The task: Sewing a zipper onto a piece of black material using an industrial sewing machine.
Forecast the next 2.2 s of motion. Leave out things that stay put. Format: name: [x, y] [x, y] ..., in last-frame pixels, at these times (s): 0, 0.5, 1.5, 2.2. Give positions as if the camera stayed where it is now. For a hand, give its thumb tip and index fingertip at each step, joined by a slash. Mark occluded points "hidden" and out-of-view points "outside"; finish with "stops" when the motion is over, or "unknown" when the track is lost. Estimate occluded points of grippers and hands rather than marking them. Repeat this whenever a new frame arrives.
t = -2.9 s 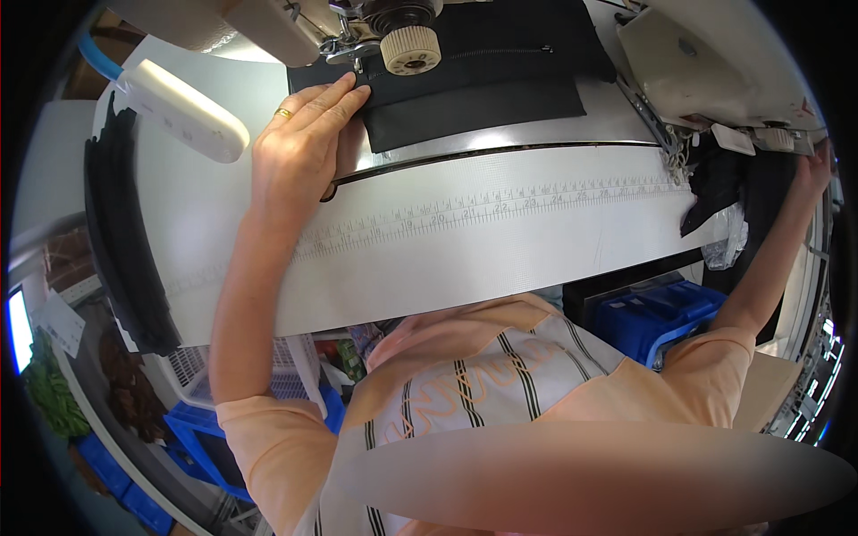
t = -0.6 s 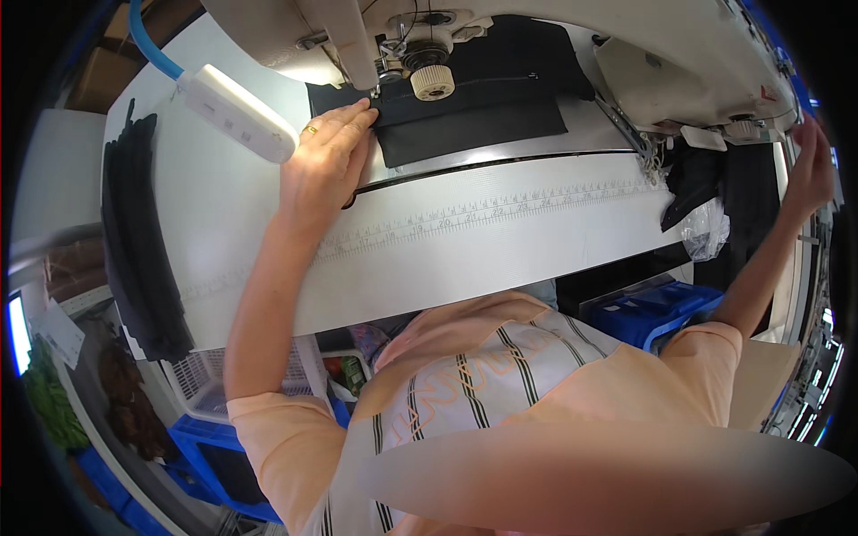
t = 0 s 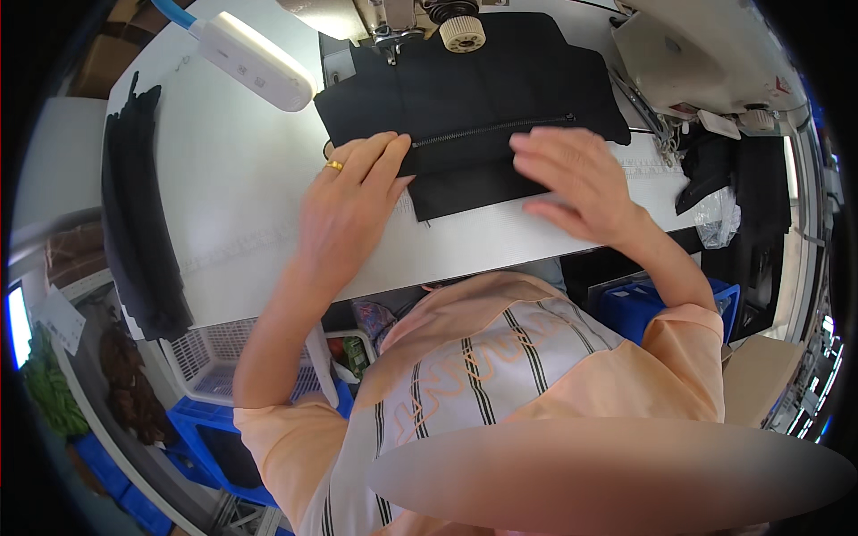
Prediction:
black fabric panel with zipper: [472, 107] [480, 102] [503, 108] [485, 66]
left hand: [398, 173]/[406, 147] [409, 100]/[381, 125] [390, 167]/[414, 143] [375, 97]/[395, 71]
right hand: [521, 204]/[515, 159] [453, 218]/[417, 146] [568, 58]/[560, 34] outside

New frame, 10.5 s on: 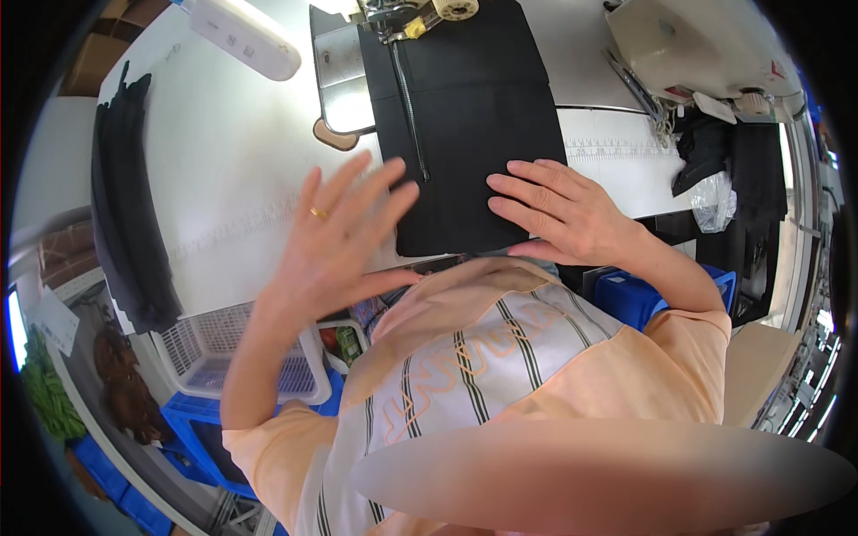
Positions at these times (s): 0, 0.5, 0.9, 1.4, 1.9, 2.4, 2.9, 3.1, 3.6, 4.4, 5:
black fabric panel with zipper: [463, 127] [461, 105] [468, 105] [463, 131] [460, 122] [461, 128] [462, 123] [463, 121] [463, 124] [454, 88] [431, 66]
left hand: [394, 233]/[401, 176] [436, 188]/[424, 166] [442, 162]/[406, 171] [407, 236]/[433, 190] [416, 233]/[430, 197] [415, 236]/[432, 194] [439, 258]/[428, 204] [426, 241]/[414, 190] [390, 138]/[388, 107] [387, 109]/[385, 81] [391, 108]/[389, 82]
right hand: [514, 248]/[499, 198] [520, 212]/[529, 183] [501, 243]/[495, 177] [514, 262]/[522, 245] [428, 177]/[430, 165] [441, 120]/[419, 82] [468, 208]/[430, 174] [474, 204]/[431, 185] [472, 212]/[434, 190] [452, 153]/[424, 133] [441, 102]/[415, 83]

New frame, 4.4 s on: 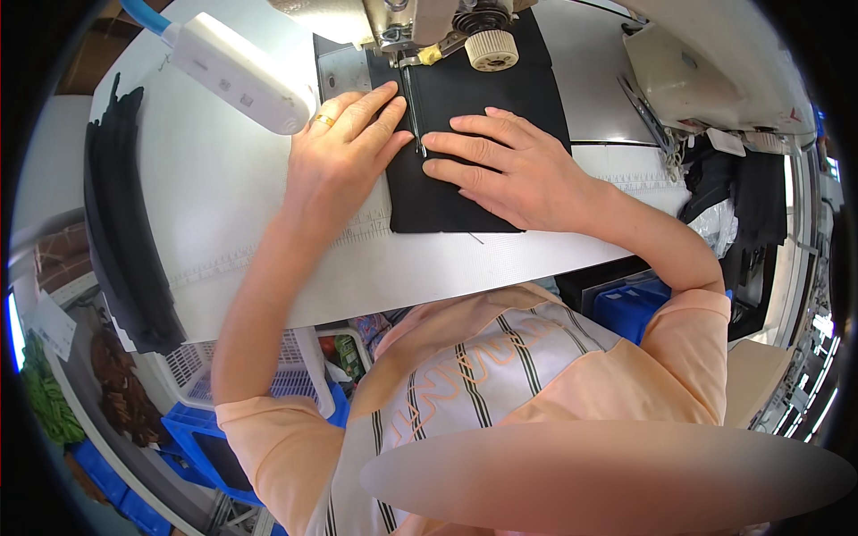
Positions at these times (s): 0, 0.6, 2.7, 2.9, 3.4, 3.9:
black fabric panel with zipper: [469, 118] [446, 92] [448, 72] [454, 72] [474, 93] [479, 126]
left hand: [397, 136]/[396, 106] [402, 135]/[400, 108] [389, 111]/[395, 80] [395, 105]/[397, 77] [343, 101]/[352, 76] [411, 132]/[395, 89]
right hand: [465, 186]/[436, 167] [454, 130]/[428, 110] unknown

